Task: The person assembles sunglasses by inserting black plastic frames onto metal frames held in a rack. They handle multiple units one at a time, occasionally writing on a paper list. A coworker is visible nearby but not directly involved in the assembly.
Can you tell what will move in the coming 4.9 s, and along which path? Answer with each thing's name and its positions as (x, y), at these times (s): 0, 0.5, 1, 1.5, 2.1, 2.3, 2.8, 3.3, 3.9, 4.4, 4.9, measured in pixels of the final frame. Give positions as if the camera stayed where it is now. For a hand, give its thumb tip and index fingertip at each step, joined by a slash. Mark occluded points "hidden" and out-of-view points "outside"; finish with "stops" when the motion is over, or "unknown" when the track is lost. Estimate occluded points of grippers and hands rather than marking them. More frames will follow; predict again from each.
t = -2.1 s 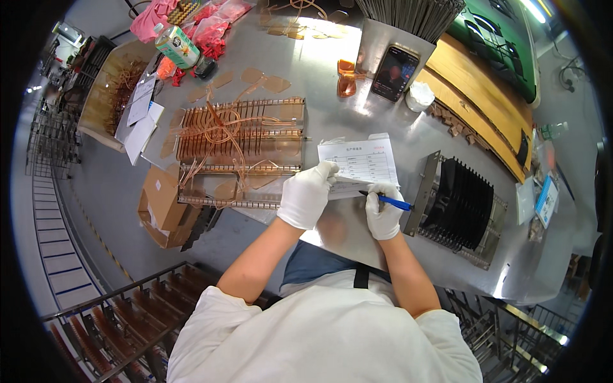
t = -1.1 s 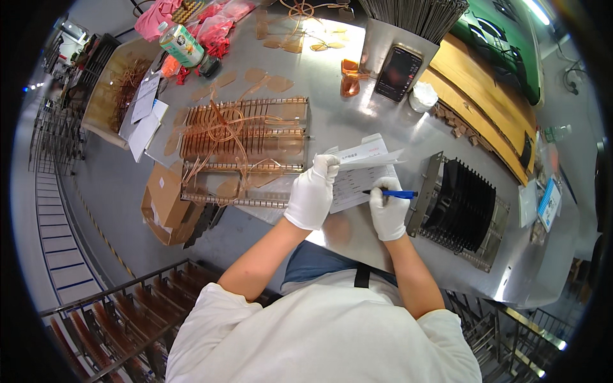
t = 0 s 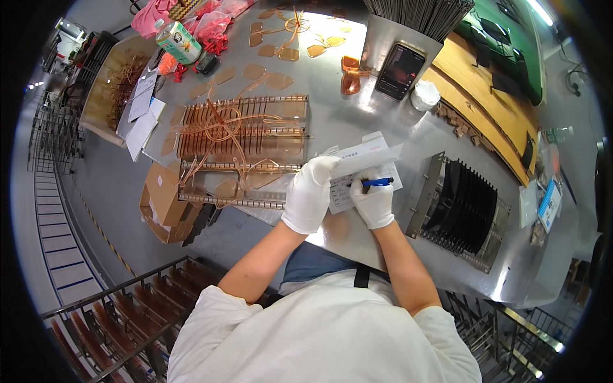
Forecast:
blue pen: (374, 182) (404, 209) (384, 196) (383, 193) (375, 183) (369, 188) (367, 187) (377, 190) (378, 208) (391, 208) (395, 209)
left hand: (328, 173)/(335, 161) (328, 187)/(342, 173) (339, 202)/(338, 190) (330, 203)/(333, 198) (328, 183)/(334, 174) (330, 183)/(335, 173) (328, 184)/(335, 173) (324, 185)/(335, 174) (325, 180)/(328, 162) (342, 213)/(346, 187) (345, 207)/(343, 189)
right hand: (359, 177)/(359, 177) (389, 194)/(395, 188) (367, 190)/(366, 186) (364, 187)/(365, 184) (357, 180)/(357, 178) (351, 185)/(351, 182) (348, 183)/(351, 183) (358, 186)/(359, 185) (369, 196)/(368, 180) (384, 194)/(395, 180) (389, 194)/(400, 180)

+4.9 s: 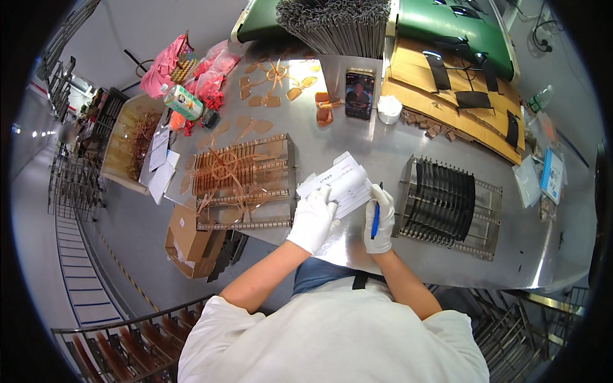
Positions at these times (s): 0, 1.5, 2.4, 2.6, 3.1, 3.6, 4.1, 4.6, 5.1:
blue pen: (376, 214) (379, 211) (355, 216) (368, 212) (377, 211) (365, 212) (360, 212) (371, 212) (356, 213)
left hand: (336, 222)/(331, 206) (338, 219)/(336, 206) (310, 181)/(308, 172) (336, 210)/(334, 201) (341, 218)/(336, 201) (328, 202)/(323, 199) (323, 203)/(329, 191) (333, 209)/(329, 202) (327, 205)/(322, 202)
right hand: (370, 203)/(375, 187) (372, 201)/(376, 185) (353, 205)/(354, 190) (362, 202)/(364, 186) (369, 203)/(375, 186) (361, 202)/(362, 188) (355, 204)/(357, 191) (364, 203)/(367, 190) (355, 204)/(356, 193)

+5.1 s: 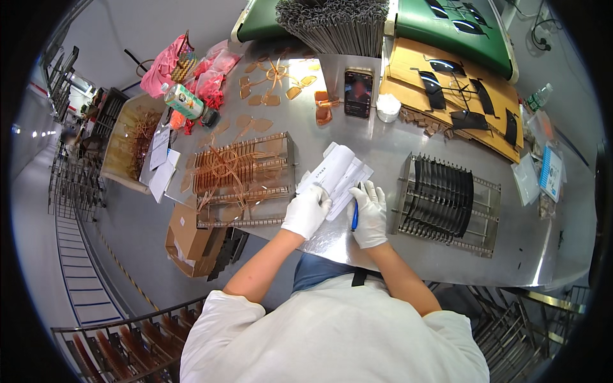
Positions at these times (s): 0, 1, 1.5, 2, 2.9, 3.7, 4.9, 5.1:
white paper form pad: (336, 178) (336, 178) (337, 177) (337, 174) (350, 153) (354, 158) stops
blue pen: (355, 211) (357, 211) (364, 211) (352, 214) (376, 207) (363, 134) (354, 122) (354, 122)
black plastic lens sprue with ring: (460, 91) (460, 91) (460, 91) (460, 91) (460, 91) (460, 91) (461, 84) (511, 114)
black sunglass lens: (468, 120) (468, 120) (468, 120) (468, 120) (468, 120) (468, 120) (473, 122) (506, 198)
black sunglass lens: (483, 97) (483, 97) (483, 97) (483, 97) (483, 97) (483, 97) (487, 102) (517, 122)
black sunglass lens: (447, 67) (447, 67) (447, 67) (447, 67) (447, 67) (447, 67) (456, 72) (480, 61)
left hand: (326, 203)/(322, 200) (333, 209)/(327, 204) (331, 205)/(326, 202) (310, 188)/(305, 182) (363, 185)/(359, 165) (346, 138)/(348, 136) (395, 207)/(392, 181) (389, 191)/(383, 161)
right hand: (354, 202)/(355, 191) (351, 205)/(352, 191) (356, 202)/(361, 188) (351, 204)/(352, 193) (368, 200)/(377, 181) (364, 204)/(375, 176) (475, 147)/(477, 122) (496, 219)/(503, 181)

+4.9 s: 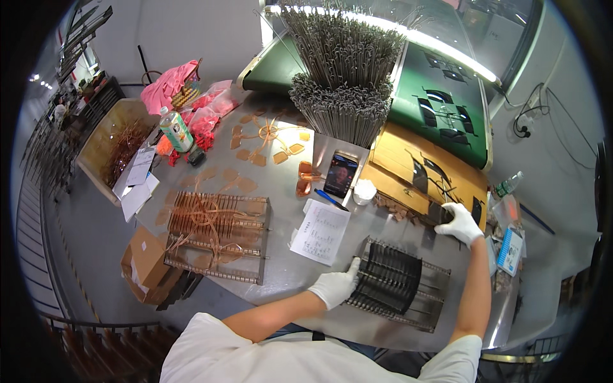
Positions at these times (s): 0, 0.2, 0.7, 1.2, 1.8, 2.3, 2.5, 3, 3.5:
black plastic lens sprue with ring: (436, 184) (469, 221) (448, 285) (340, 260) (334, 274) (358, 321) (291, 270) (310, 276) (325, 326)
black sunglass lens: (440, 214) (456, 284) (436, 305) (437, 291) (407, 289) (449, 329) stops
black sunglass lens: (456, 196) (479, 221) (461, 223) (412, 226) (409, 252) (402, 331) (437, 282) (406, 282) (429, 295)
black sunglass lens: (434, 167) (458, 169) (402, 159) (284, 147) (283, 165) (385, 227) (305, 159) (326, 176) (402, 315)
left hand: (355, 281)/(355, 258) (352, 268)/(351, 241) (449, 310)/(476, 283) (360, 294)/(361, 211) (351, 309)/(349, 218) (340, 302)/(379, 283) (270, 283)/(318, 231) (287, 282)/(338, 233) (301, 298)/(347, 315)
right hand: (438, 234)/(444, 212) (447, 299)/(458, 268) (435, 298)/(438, 278) (433, 283)/(424, 280) (403, 276)/(415, 262) (392, 331)/(379, 301) (429, 289)/(427, 271) (404, 283)/(417, 274) (400, 318)/(388, 306)

